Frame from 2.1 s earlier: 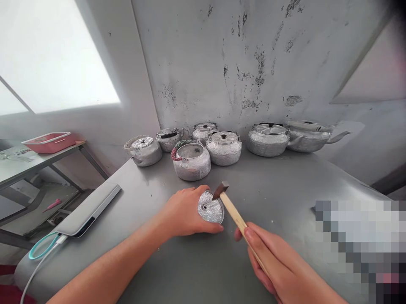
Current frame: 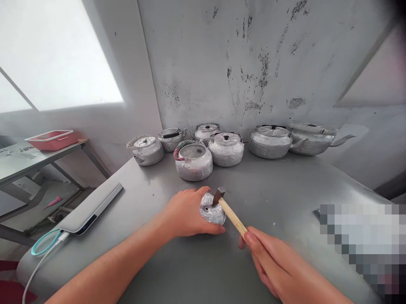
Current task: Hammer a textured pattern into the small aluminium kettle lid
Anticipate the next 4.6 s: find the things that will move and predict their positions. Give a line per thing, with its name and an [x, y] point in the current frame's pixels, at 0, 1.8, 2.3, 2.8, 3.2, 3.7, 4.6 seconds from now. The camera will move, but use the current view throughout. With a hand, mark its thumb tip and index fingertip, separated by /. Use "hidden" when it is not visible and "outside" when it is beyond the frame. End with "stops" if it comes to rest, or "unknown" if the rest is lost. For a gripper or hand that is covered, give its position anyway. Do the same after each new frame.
left hand: [226, 232]/[213, 192] [225, 231]/[213, 202] [224, 230]/[213, 193] [224, 230]/[211, 193] [223, 230]/[211, 192] [223, 230]/[211, 194] [223, 230]/[210, 196]

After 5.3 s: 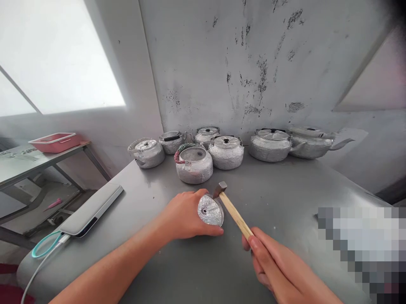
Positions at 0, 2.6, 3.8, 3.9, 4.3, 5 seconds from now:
small round aluminium kettle lid: [211, 211] [209, 212] [210, 211] [210, 210] [207, 207] [203, 209]
small hammer with wooden handle: [244, 227] hidden hidden [273, 216] [266, 224] [258, 223]
left hand: [224, 233]/[211, 200] [222, 232]/[207, 205] [221, 232]/[209, 195] [221, 226]/[210, 188] [208, 182]/[213, 205] [212, 206]/[204, 192]

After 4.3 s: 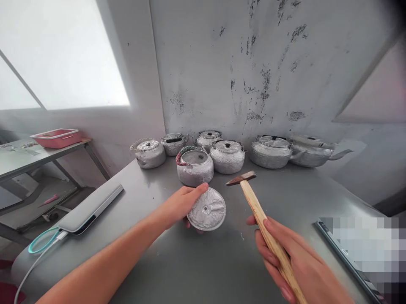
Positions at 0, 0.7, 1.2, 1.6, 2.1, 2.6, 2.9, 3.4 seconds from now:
small round aluminium kettle lid: [207, 209] [202, 211] [205, 212] [203, 214] [203, 216] stops
small hammer with wooden handle: [266, 230] [257, 229] [263, 226] [277, 202] [264, 202] [263, 214] [258, 219] [253, 216]
left hand: [210, 185]/[212, 208] [212, 209]/[204, 195] [208, 232]/[211, 195] [198, 235]/[216, 201] [204, 208]/[213, 197] [220, 192]/[217, 195] [215, 198]/[210, 200] [214, 198]/[207, 199]
right hand: [262, 218]/[250, 224] [257, 221]/[245, 234] [257, 218]/[244, 219] [274, 208]/[265, 206] [245, 192]/[250, 195] [241, 210]/[241, 199] [240, 215]/[240, 205] [235, 218]/[237, 210]

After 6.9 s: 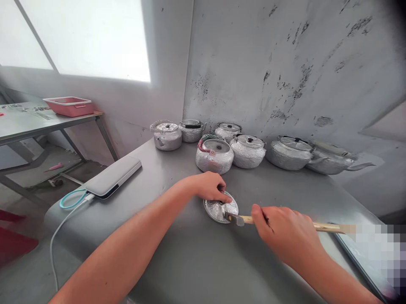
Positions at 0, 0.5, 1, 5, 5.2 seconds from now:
small hammer with wooden handle: [284, 224] [286, 221] hidden hidden [275, 215]

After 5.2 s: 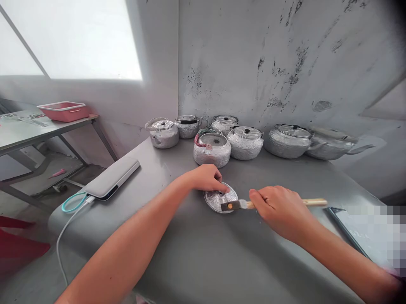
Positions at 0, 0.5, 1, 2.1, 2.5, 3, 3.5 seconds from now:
small hammer with wooden handle: [273, 203] [271, 204] [272, 204] [281, 201] [282, 202] [283, 200] [288, 206]

